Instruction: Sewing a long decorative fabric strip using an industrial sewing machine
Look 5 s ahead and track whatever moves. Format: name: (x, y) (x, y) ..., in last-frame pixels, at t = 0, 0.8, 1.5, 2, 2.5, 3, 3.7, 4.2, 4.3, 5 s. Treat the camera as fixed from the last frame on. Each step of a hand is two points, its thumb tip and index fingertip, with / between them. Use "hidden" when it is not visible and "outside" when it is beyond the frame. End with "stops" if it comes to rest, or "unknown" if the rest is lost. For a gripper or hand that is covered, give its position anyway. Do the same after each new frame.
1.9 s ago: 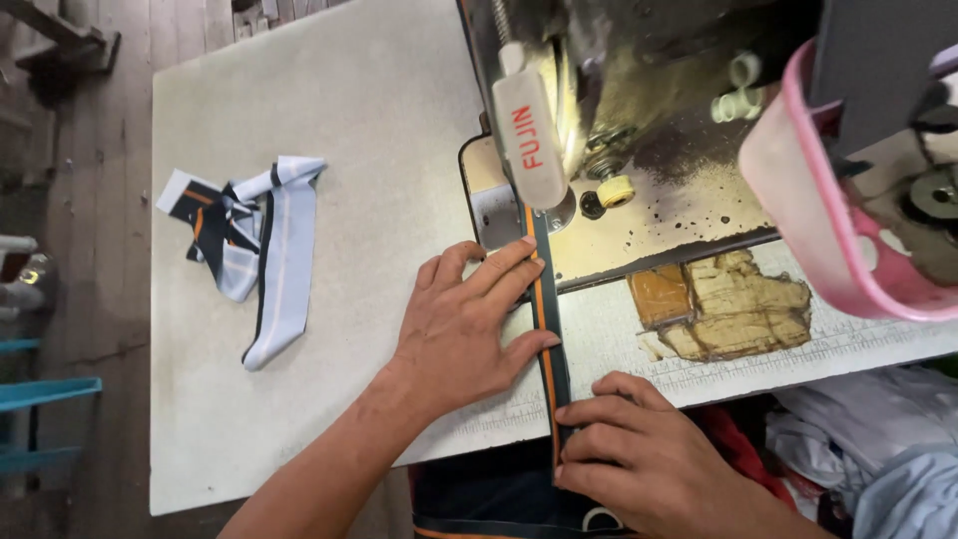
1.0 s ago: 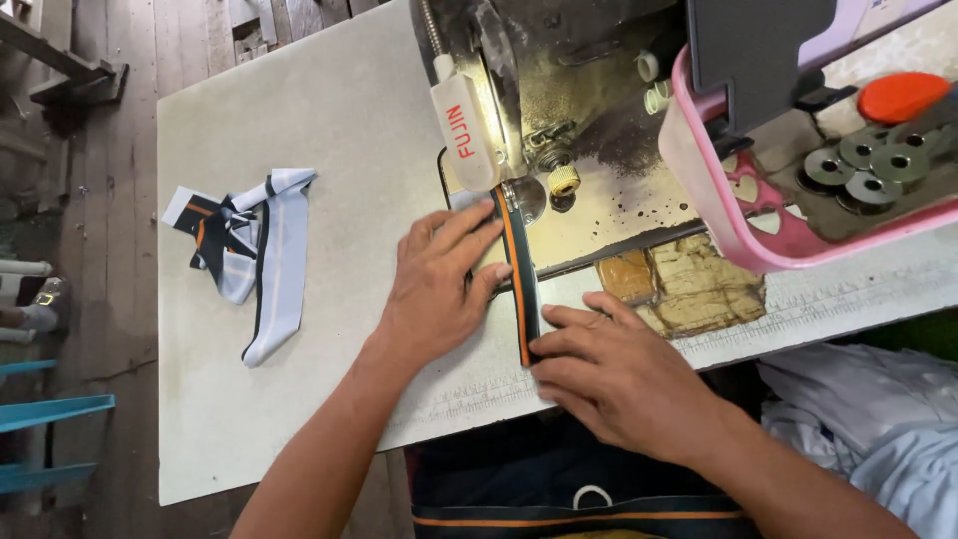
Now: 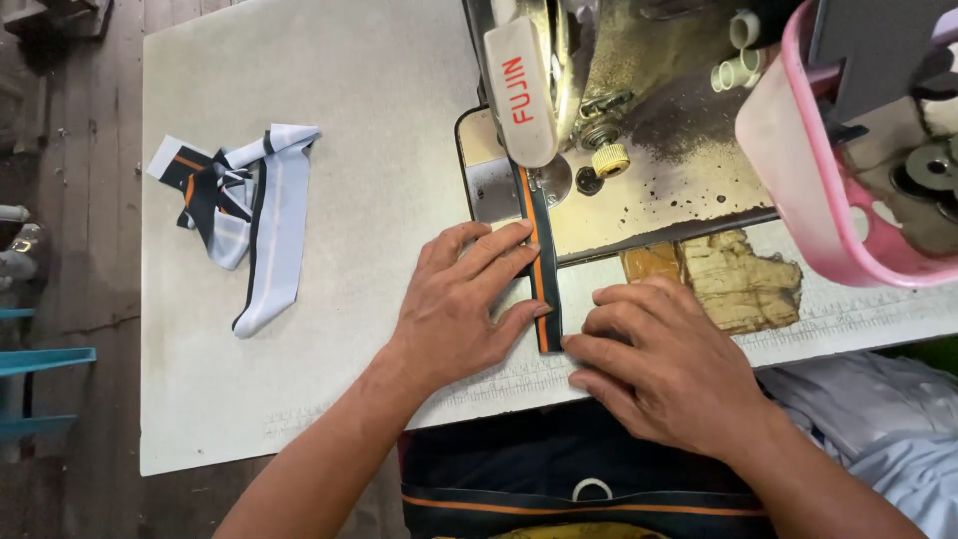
navy fabric strip with orange stripe: (540, 247) (537, 236) (537, 239) (526, 219) (527, 219) (519, 190) (505, 150) (498, 119) stops
left hand: (547, 304)/(534, 249) (541, 338)/(538, 337) (545, 342)/(547, 333) (535, 344)/(539, 338) (537, 345)/(538, 338) (542, 300)/(531, 256) (531, 243)/(526, 203) (511, 219)/(519, 188) (509, 233)/(523, 207) (516, 269)/(529, 242)
right hand: (567, 377)/(567, 346) (567, 373)/(565, 339) (559, 404)/(562, 344) (558, 408)/(557, 347) (558, 410)/(560, 348) (555, 412)/(555, 350) (560, 376)/(543, 289) (573, 326)/(548, 254) stops

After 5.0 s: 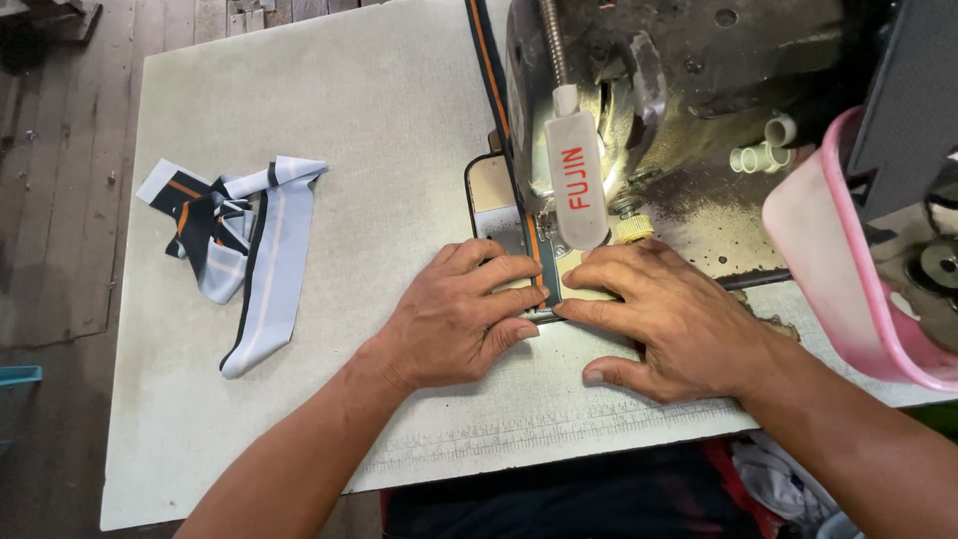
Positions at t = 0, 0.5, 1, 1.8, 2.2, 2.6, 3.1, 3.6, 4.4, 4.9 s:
navy fabric strip with orange stripe: (516, 172) (515, 165) (517, 160) (515, 163) (509, 162) (507, 157) (490, 137) (492, 111) (505, 112) (505, 112)
navy orange-striped fabric strip with pale blue back: (277, 269) (277, 269) (277, 269) (277, 269) (277, 269) (277, 269) (277, 269) (277, 269) (277, 269) (356, 284)
left hand: (535, 326)/(544, 296) (537, 334)/(546, 297) (538, 334)/(548, 294) (545, 341)/(550, 292) (516, 320)/(536, 282) (539, 354)/(543, 297) (536, 329)/(539, 279) (527, 285)/(530, 239) (462, 479)/(428, 450) (413, 395)/(411, 407)
right hand: (584, 380)/(563, 310) (585, 377)/(564, 313) (587, 377)/(564, 312) (590, 372)/(560, 305) (585, 376)/(562, 312) (587, 376)/(559, 309) (576, 352)/(555, 286) (565, 314)/(552, 241) outside outside

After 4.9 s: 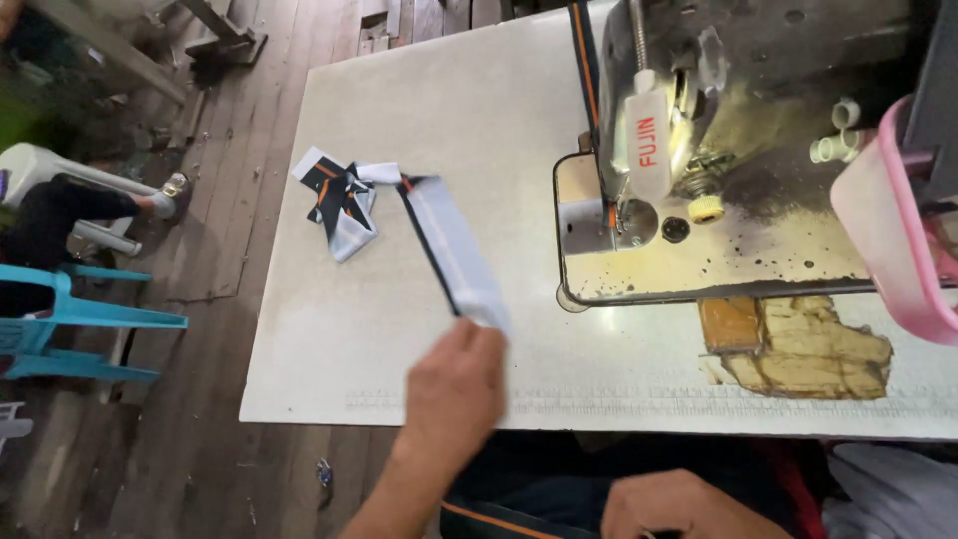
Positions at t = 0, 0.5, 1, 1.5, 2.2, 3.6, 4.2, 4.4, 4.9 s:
navy orange-striped fabric strip with pale blue back: (454, 252) (533, 325) (607, 390) (631, 436) (676, 422) (618, 487) (633, 470) (651, 463) (604, 404)
left hand: (489, 352)/(487, 362) (481, 258)/(471, 233) (614, 435)/(603, 402) (618, 463)/(601, 410) (679, 418)/(668, 415) (623, 502)/(658, 457) (566, 437)/(580, 413) (566, 422)/(569, 405) (535, 332)/(559, 353)
right hand: outside outside (599, 469)/(628, 398) (668, 453)/(643, 452) (709, 468)/(675, 423) (634, 529)/(685, 534) (704, 504)/(689, 500) (709, 499)/(686, 486) (643, 502)/(647, 485)

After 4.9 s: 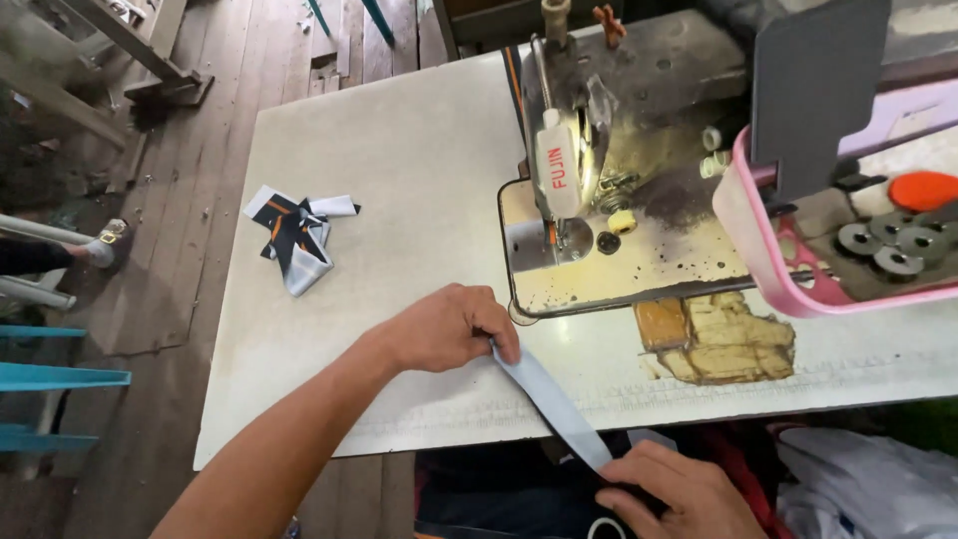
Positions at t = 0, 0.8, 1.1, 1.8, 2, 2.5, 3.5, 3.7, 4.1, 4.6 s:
navy orange-striped fabric strip with pale blue back: (557, 407) (552, 432) (550, 421) (584, 422) (601, 406) (596, 401) (600, 382) (599, 381) (602, 374) (590, 359)
left hand: (490, 346)/(512, 363) (505, 356)/(508, 361) (503, 355)/(499, 359) (559, 415)/(555, 423) (590, 382)/(608, 325) (601, 404)/(598, 388) (593, 334)/(595, 337) (596, 331)/(596, 339) (589, 322)/(591, 315) (570, 305)/(573, 303)
right hand: (599, 496)/(602, 479) (595, 507)/(594, 503) (596, 479)/(595, 473) (568, 425)/(569, 416) (594, 416)/(581, 407) (588, 413)/(590, 426) (594, 383)/(577, 382) (584, 403)/(577, 384) (586, 379)/(577, 382) (577, 379)/(597, 333)

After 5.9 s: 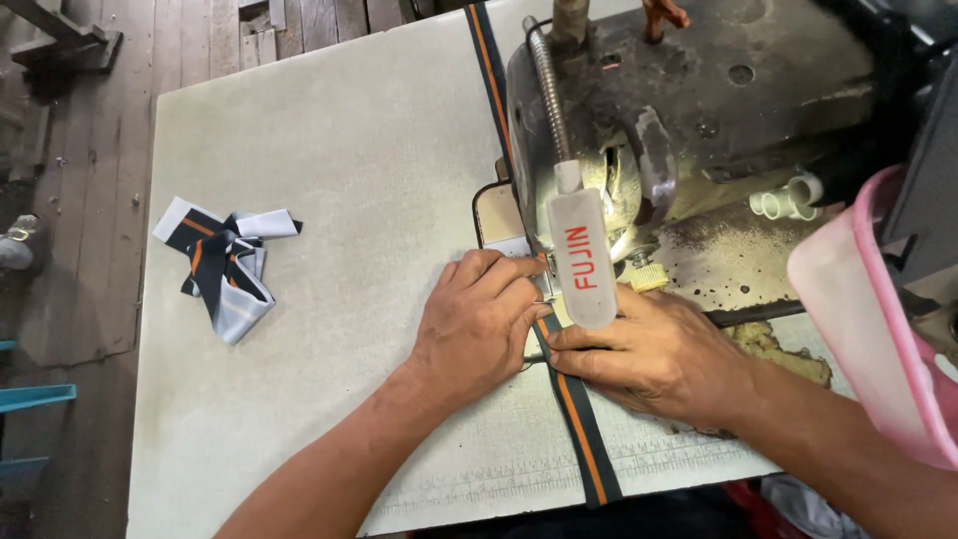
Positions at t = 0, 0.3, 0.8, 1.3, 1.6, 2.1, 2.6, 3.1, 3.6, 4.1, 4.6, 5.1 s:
navy orange-striped fabric strip with pale blue back: (575, 404) (578, 407) (578, 409) (575, 410) (582, 412) (581, 411) (581, 407) (579, 406) (580, 405) (581, 400) (578, 400) (605, 491)
left hand: (549, 301)/(529, 307) (555, 298)/(533, 307) (554, 292)/(540, 298) (552, 292)/(543, 288) (551, 329)/(555, 308) (547, 334)/(555, 302) (540, 320)/(550, 295) (544, 321)/(551, 296) (541, 321)/(549, 296) (507, 287)/(538, 273) (496, 301)/(533, 272) (539, 402)/(555, 368)
right hand: (573, 364)/(558, 363) (573, 365)/(555, 364) (574, 364)/(557, 361) (583, 362)/(554, 348) (581, 363)/(557, 349) (581, 354)/(555, 342) (577, 343)/(557, 328) (581, 340)/(558, 327) (580, 339)/(555, 326) (579, 327)/(555, 318) outside outside

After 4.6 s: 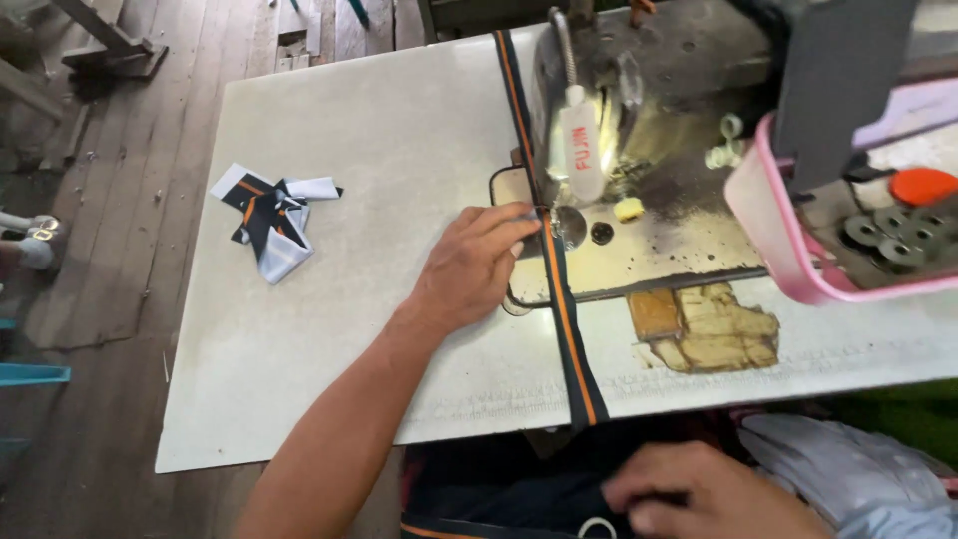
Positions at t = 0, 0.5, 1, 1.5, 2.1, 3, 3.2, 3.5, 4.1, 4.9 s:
navy orange-striped fabric strip with pale blue back: (569, 332) (587, 385) (573, 382) (573, 382) (567, 361) (564, 298) (567, 298) (580, 305) (572, 367) (575, 368)
left hand: (506, 248)/(538, 225) (538, 318)/(552, 292) (564, 342)/(562, 300) (572, 356)/(558, 303) (571, 353)/(556, 302) (560, 260)/(547, 221) (556, 253)/(548, 209) (535, 230)/(540, 193) (549, 326)/(561, 289) (548, 343)/(558, 307)
right hand: (629, 519)/(608, 506) outside (581, 523)/(597, 530) (583, 534)/(609, 531) (582, 538)/(584, 508) (566, 409)/(575, 400) (568, 400)/(578, 396) (598, 389)/(622, 386) (600, 513)/(611, 504) (579, 516)/(587, 511)

